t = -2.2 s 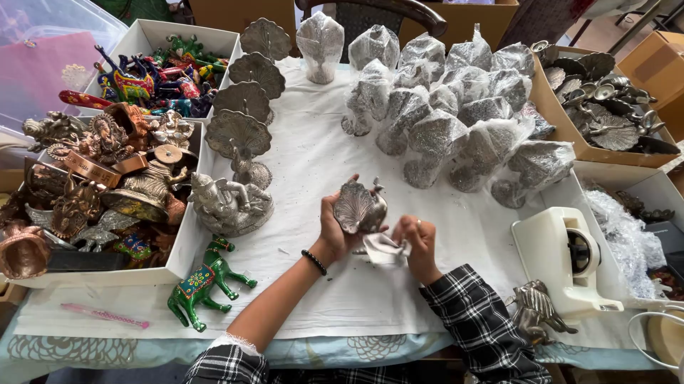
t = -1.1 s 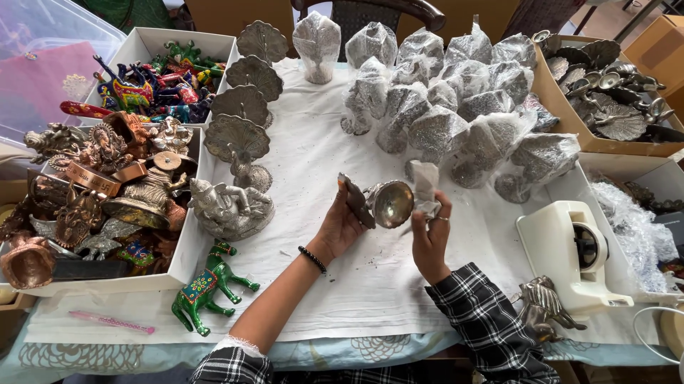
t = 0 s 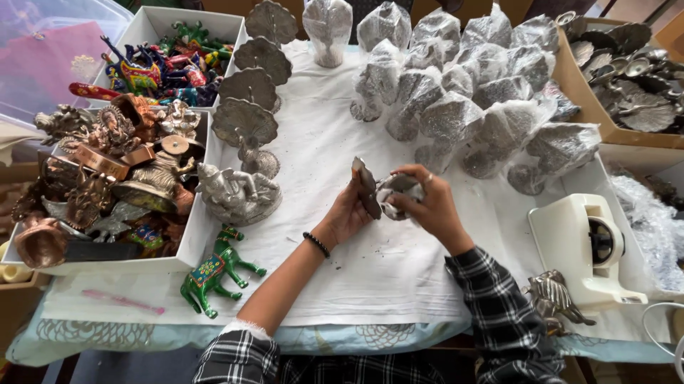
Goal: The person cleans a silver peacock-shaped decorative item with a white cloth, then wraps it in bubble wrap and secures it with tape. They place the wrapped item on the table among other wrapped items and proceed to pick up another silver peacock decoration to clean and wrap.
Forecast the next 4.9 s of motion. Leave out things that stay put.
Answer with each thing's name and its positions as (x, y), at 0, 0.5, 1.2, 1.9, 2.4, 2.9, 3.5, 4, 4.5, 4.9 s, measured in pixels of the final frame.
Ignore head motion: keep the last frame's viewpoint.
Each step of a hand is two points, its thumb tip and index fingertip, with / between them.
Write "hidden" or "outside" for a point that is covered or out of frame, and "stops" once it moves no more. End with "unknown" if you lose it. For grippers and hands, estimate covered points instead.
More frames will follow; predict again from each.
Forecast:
silver peacock figurine: (379, 194) (379, 187) (374, 189) (374, 190) (372, 190) (378, 188) (350, 193) (351, 193) (361, 206) (370, 218)
white cleaning cloth: (401, 195) (402, 178) (394, 210) (393, 185) (390, 202) (414, 195) (401, 207) (389, 218) (397, 208) (374, 194)
left hand: (351, 172)/(371, 182) (350, 174)/(366, 182) (349, 175)/(368, 176) (352, 175)/(368, 176) (352, 176)/(367, 178) (350, 177)/(361, 173) (319, 166)/(350, 156) (316, 175)/(350, 145) (336, 179)/(372, 157) (353, 187)/(377, 194)
right hand: (389, 197)/(397, 175) (408, 164)/(399, 161) (377, 198)/(397, 184) (395, 170)/(405, 190) (379, 196)/(398, 190) (433, 163)/(411, 174) (391, 197)/(386, 194) (410, 181)/(391, 197) (409, 174)/(390, 175) (366, 212)/(385, 177)

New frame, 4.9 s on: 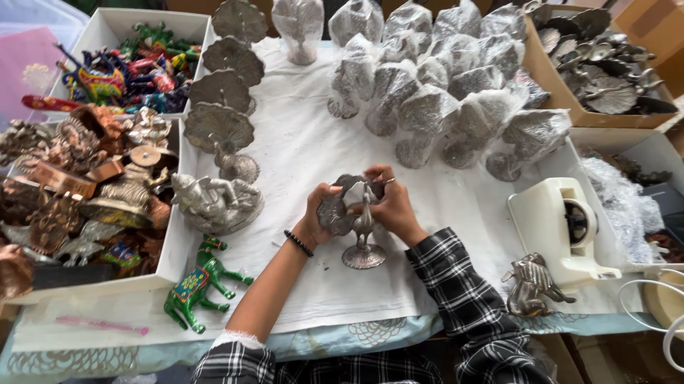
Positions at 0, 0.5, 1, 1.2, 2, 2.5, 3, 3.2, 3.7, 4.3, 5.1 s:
white cleaning cloth: (356, 192) (400, 175) (414, 176) (417, 178) (438, 197) (397, 191) (385, 175) (391, 170) (397, 169) (390, 174) (395, 177)
left hand: (335, 186)/(359, 192) (342, 186)/(364, 187) (343, 184)/(361, 190) (341, 184)/(362, 189) (344, 179)/(376, 172) (330, 179)/(358, 173) (336, 181)/(355, 182) (340, 182)/(362, 183) stops
right hand: (349, 210)/(366, 173) (360, 183)/(374, 178) (357, 196)/(374, 173) (352, 216)/(366, 167) (431, 162)/(402, 145) (359, 211)/(349, 180) (351, 187)/(359, 180) (364, 190)/(364, 181) (361, 186)/(366, 177) (358, 191)/(362, 180) (359, 193)/(357, 175)

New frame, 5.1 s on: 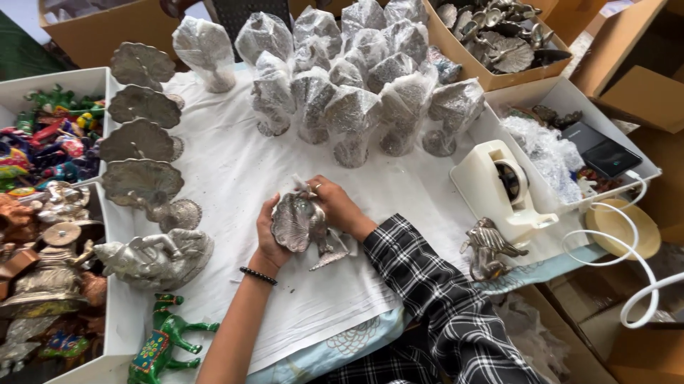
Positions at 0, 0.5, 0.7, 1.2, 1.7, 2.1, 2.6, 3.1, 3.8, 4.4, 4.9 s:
silver peacock figurine: (306, 226) (305, 226) (307, 225) (303, 226) (305, 231) (310, 229) (310, 233) (309, 225) (323, 230) stops
white cleaning cloth: (302, 189) (301, 196) (293, 209) (298, 196) (282, 209) (306, 185) (300, 188) (411, 184) stops
sheet of bubble wrap: hidden hidden hidden hidden hidden hidden hidden hidden hidden (534, 340) (450, 266)
left hand: (274, 194)/(303, 194) (263, 194)/(300, 198) (261, 194)/(300, 197) (261, 195)/(299, 198) (268, 194)/(301, 197) (285, 203)/(308, 186) (291, 204)/(308, 193) (288, 200)/(292, 178) (302, 196)/(307, 184) (543, 325)/(550, 264) (450, 228)/(454, 226)
right hand: (302, 203)/(296, 187) (303, 208)/(292, 190) (302, 226)/(286, 196) (302, 210)/(291, 191) (279, 226)/(283, 194) (305, 180)/(297, 171) (306, 204)/(302, 184) (404, 199)/(408, 160) (474, 337)/(475, 318) (585, 320)/(578, 305) (507, 353)/(483, 286)

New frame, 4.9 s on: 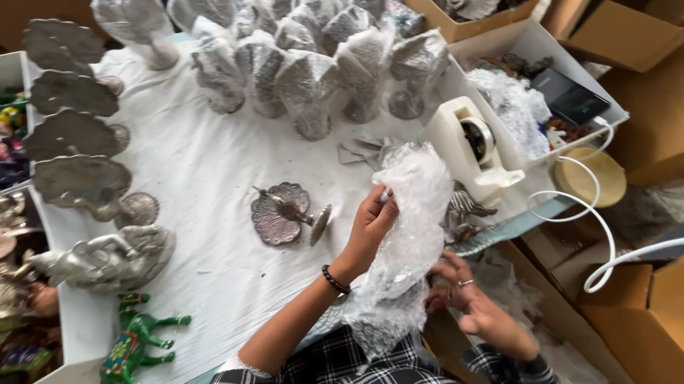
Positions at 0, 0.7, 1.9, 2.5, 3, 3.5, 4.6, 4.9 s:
sheet of bubble wrap: (404, 240) (322, 170) (228, 96) (271, 198) (237, 221) (242, 193) (229, 156) (190, 173)
left hand: (400, 202)/(405, 199) (206, 171)/(225, 176) (96, 132)/(113, 120) (293, 300)/(304, 281) (173, 174)/(169, 170) (176, 160)/(175, 163) (154, 209)/(138, 142) (130, 194)/(95, 127)
right hand: (463, 319)/(441, 253) (396, 151)/(386, 141) (326, 94)/(321, 68) (328, 159)/(299, 146) (317, 236)/(294, 234) (317, 220)/(301, 224) (300, 163)/(318, 112) (255, 154)/(274, 116)

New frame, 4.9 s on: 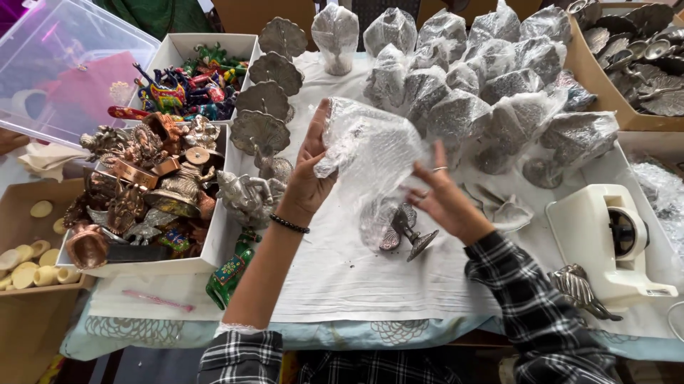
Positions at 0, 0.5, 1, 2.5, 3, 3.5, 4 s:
sheet of bubble wrap: (372, 158) (405, 183) (415, 211) (373, 213) (380, 216) stops
left hand: (334, 154)/(330, 101) (313, 212)/(309, 163) (348, 256)/(358, 234) (45, 145)/(42, 136) unknown
right hand: (418, 167)/(439, 145) (489, 156)/(491, 128) (474, 207)/(467, 182) (445, 299)/(410, 272) (448, 296)/(410, 273) (440, 267)/(420, 261) (430, 262)/(422, 263)

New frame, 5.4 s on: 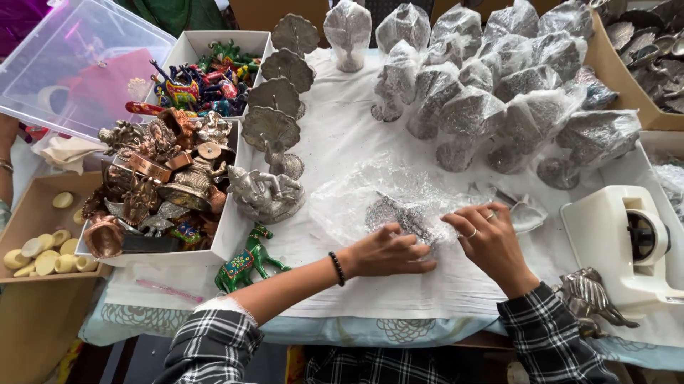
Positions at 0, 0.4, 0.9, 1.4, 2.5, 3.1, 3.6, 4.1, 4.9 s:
silver peacock figurine: (399, 221) (399, 221) (399, 221) (400, 225) (420, 198) (429, 211) stops
sheet of bubble wrap: (385, 205) (388, 206) (403, 223) (409, 222) (417, 216) (406, 219) (424, 209) (430, 212) (429, 221)
left hand: (414, 256)/(428, 260) (420, 258)/(423, 262) (415, 228)/(430, 211) (395, 234)/(387, 170) (327, 133)/(342, 137) (373, 210)/(348, 166) (445, 180)/(454, 172) (423, 136)/(424, 120) (444, 173)/(435, 167)
right hand: (459, 231)/(444, 215) (463, 223)/(459, 217) (471, 246)/(450, 232) (439, 253)/(421, 247) (444, 218)/(441, 212) (464, 234)/(459, 240) (471, 173)/(467, 172) (465, 219)/(459, 211) (462, 231)/(459, 228)

